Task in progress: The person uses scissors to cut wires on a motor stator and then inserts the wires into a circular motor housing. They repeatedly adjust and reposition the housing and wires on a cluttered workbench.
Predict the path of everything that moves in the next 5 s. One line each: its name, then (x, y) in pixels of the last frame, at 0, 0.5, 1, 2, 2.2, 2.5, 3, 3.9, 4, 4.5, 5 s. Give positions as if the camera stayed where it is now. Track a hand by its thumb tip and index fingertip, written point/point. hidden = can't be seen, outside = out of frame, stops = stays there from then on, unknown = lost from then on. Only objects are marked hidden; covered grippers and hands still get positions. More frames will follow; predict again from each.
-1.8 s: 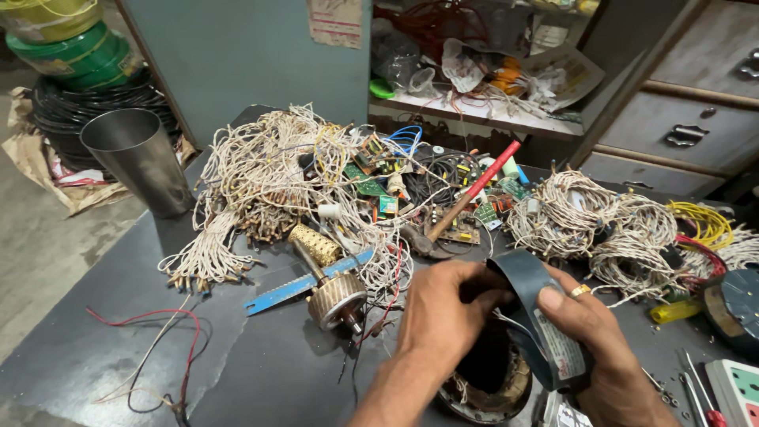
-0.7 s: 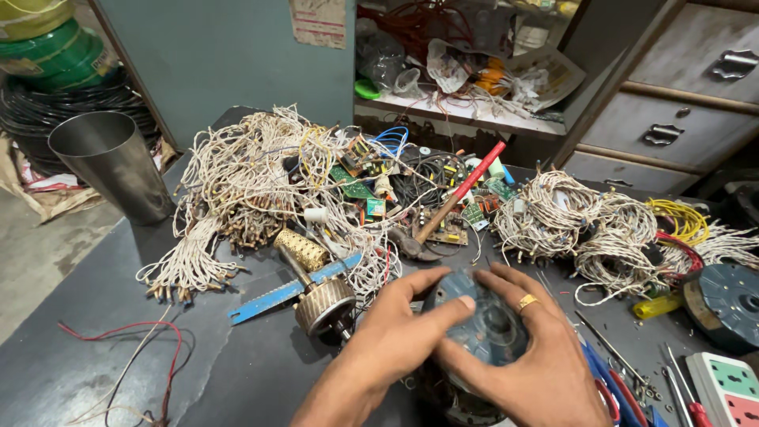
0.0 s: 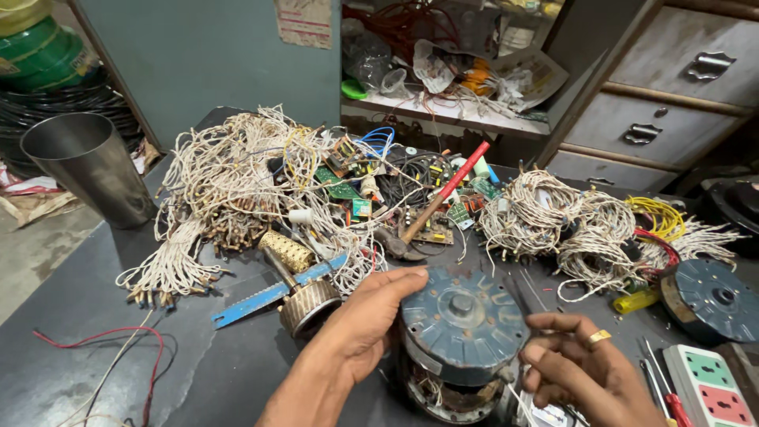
blue-grey round motor housing cover: (463, 323) (464, 325) (455, 322) (479, 344) (479, 343) (477, 335) (475, 324) (470, 313) (475, 316) (479, 317) (475, 321)
white stator lead wires: (517, 401) (518, 383) (525, 392) hidden hidden hidden (574, 313) (540, 273) stops
red stator lead wire: hidden hidden hidden hidden hidden hidden hidden hidden (399, 282) (397, 277) (397, 259)
left hand: (422, 277)/(437, 280) (425, 283)/(447, 280) (417, 283)/(434, 280) (437, 299)/(410, 301) (454, 311)/(450, 312) (439, 304)/(444, 317) (433, 295)/(440, 318) (438, 291)/(443, 309) (449, 304)/(437, 307) (414, 289)/(425, 302) (411, 274)/(423, 291)
right hand: (538, 353)/(537, 323) (537, 401)/(539, 391) (587, 376)/(546, 385) (490, 409)/(508, 281) (492, 411)/(503, 283) (530, 345)/(534, 301) (557, 309)/(544, 306) (522, 292)/(505, 282) (521, 301)/(510, 282) (523, 288)/(504, 280) (533, 313)/(526, 296)

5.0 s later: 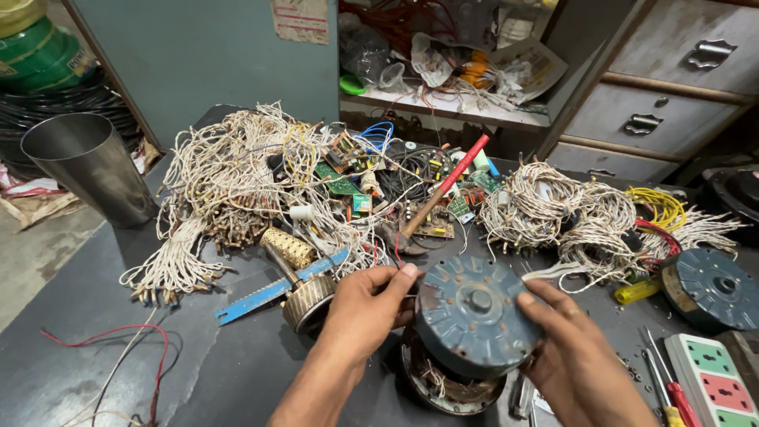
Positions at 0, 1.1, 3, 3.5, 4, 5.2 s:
blue-grey round motor housing cover: (477, 314) (455, 343) (454, 352) (460, 342) (464, 338) (473, 322)
white stator lead wires: (551, 272) (566, 415) hidden (578, 389) (584, 358) (544, 295)
left hand: (412, 268)/(425, 285) (467, 273)/(451, 265) (495, 289)/(487, 277) (462, 273)/(440, 269) (450, 271)/(440, 283) (514, 376)/(409, 275)
right hand: (534, 305)/(527, 289) (528, 390)/(520, 370) (506, 405)/(493, 407) (548, 378)/(532, 369) (557, 347)/(542, 346) (519, 332)/(513, 331)

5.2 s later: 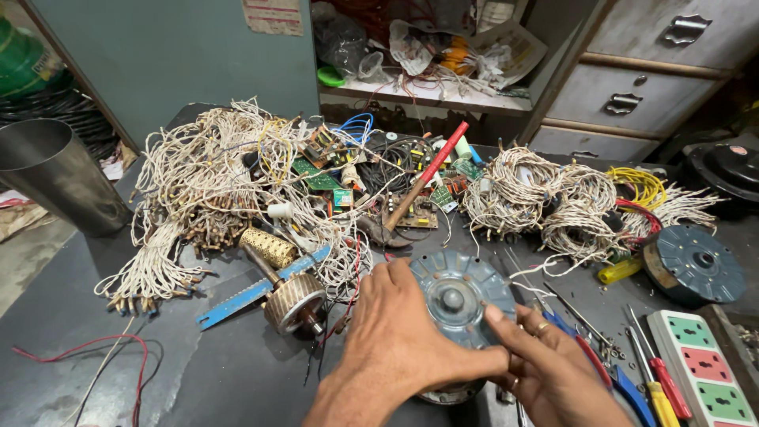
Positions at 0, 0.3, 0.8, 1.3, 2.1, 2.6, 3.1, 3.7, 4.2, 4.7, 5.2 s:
blue-grey round motor housing cover: (460, 311) (478, 291) (511, 267) (500, 270) (521, 245) (627, 240) (499, 342) (495, 344) (476, 334) (490, 330) (482, 333)
white stator lead wires: (530, 280) (501, 284) (453, 290) (461, 287) (476, 281) (479, 259) (451, 251) (458, 258) stops
red stator lead wire: hidden hidden (440, 272) (427, 264) (407, 252) (411, 263) (405, 256) (410, 267) (410, 267) (410, 267) (408, 259)
left hand: (500, 363)/(394, 268) (405, 255)/(385, 241) (429, 293)/(425, 285) (441, 272)/(441, 262) (456, 300)/(447, 296) (441, 287)/(429, 289) (428, 269)/(406, 247) (465, 314)/(476, 318) (445, 307)/(450, 322) (416, 290)/(394, 279) (423, 290)/(417, 282)
right hand: (507, 318)/(501, 317) (532, 296)/(516, 297) (571, 268)/(545, 268) (559, 272)/(528, 272) (581, 263)/(552, 261) (675, 263)/(644, 252) (533, 296)/(507, 303) (522, 299)/(491, 290) (480, 393)/(502, 267) (497, 381)/(518, 264) (490, 371)/(507, 275)

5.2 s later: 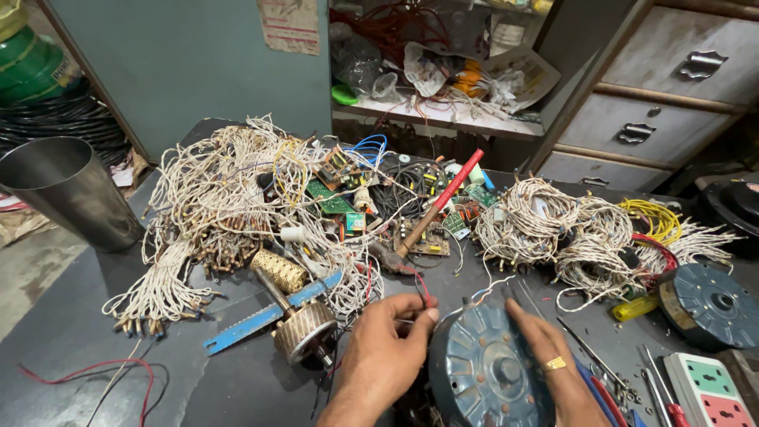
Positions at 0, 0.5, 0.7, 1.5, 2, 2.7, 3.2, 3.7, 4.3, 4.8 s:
blue-grey round motor housing cover: (492, 365) (508, 365) (514, 362) (584, 335) (584, 325) (569, 333) (543, 334) (564, 318) (554, 326) (547, 332)
white stator lead wires: (480, 292) (462, 307) (470, 310) (530, 331) (568, 348) (577, 323) (564, 315) (528, 293) (556, 324) (561, 311)
left hand: (432, 318)/(425, 308) (452, 331)/(442, 303) (452, 340)/(451, 310) (483, 348)/(494, 327) (530, 344)/(531, 327) (553, 335)/(557, 307) (545, 320)/(544, 304) (505, 301)/(512, 291) (538, 327)/(537, 310) (545, 320)/(543, 305)
right hand: (500, 407)/(518, 306) (525, 393)/(535, 300) (522, 398)/(542, 301) (625, 380)/(573, 289) (673, 339)/(584, 282) (656, 330)/(576, 292) (620, 322)/(545, 298) (655, 326)/(566, 267) (642, 327)/(561, 283) (616, 315)/(550, 299)

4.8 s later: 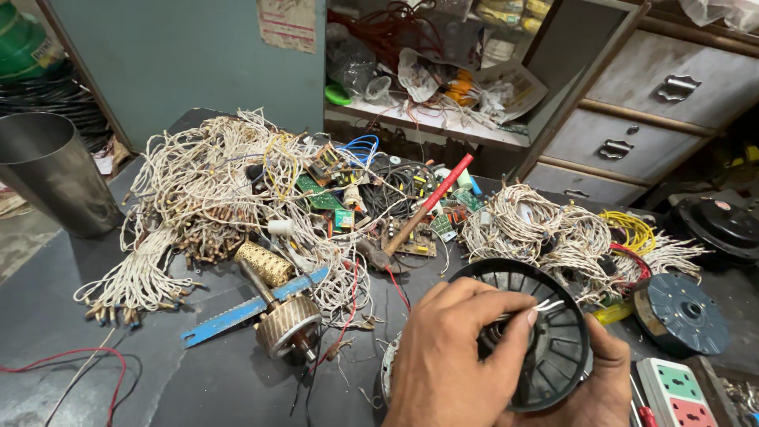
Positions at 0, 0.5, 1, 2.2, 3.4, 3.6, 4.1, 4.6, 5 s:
blue-grey round motor housing cover: (528, 334) (532, 332) (530, 331) (524, 327) (488, 327) (487, 324) (475, 334) (450, 354) (447, 363)
white stator lead wires: (546, 305) (545, 298) hidden (538, 301) (479, 324) (448, 321) (421, 337) (371, 373) (363, 404)
left hand: (527, 320)/(526, 305) (528, 308)/(524, 294) (534, 309)/(532, 296) (532, 309)/(527, 299) (468, 334)/(439, 295) (459, 351)/(447, 296) (397, 319)/(398, 326) (356, 320)/(353, 329) (366, 347)/(366, 321)
right hand: (594, 320)/(532, 302) (595, 319)/(537, 298) (588, 319)/(530, 296) (579, 311)/(533, 295) (478, 363)/(505, 286) (462, 362)/(516, 280) (450, 380)/(501, 283) (421, 406)/(476, 295) (440, 394)/(479, 304)

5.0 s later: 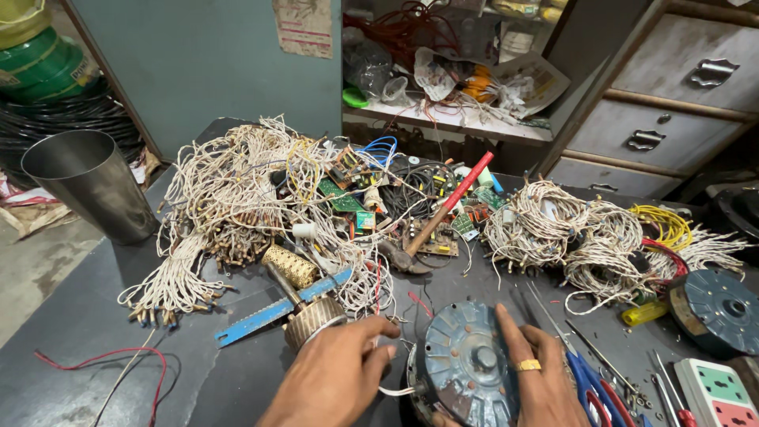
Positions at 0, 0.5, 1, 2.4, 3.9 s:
blue-grey round motor housing cover: (472, 363) (471, 366) (477, 365) (461, 361) (374, 332)
red stator lead wire: (421, 304) (420, 282) (430, 268) hidden (435, 280)
left hand: (391, 347)/(390, 321) (438, 289)/(437, 299) (420, 284)/(428, 277) (447, 285)/(435, 280) (349, 321)/(390, 288)
right hand: (466, 394)/(504, 303) (504, 373)/(509, 310) (492, 384)/(525, 312) (517, 356)/(533, 312) (435, 325)/(436, 289)

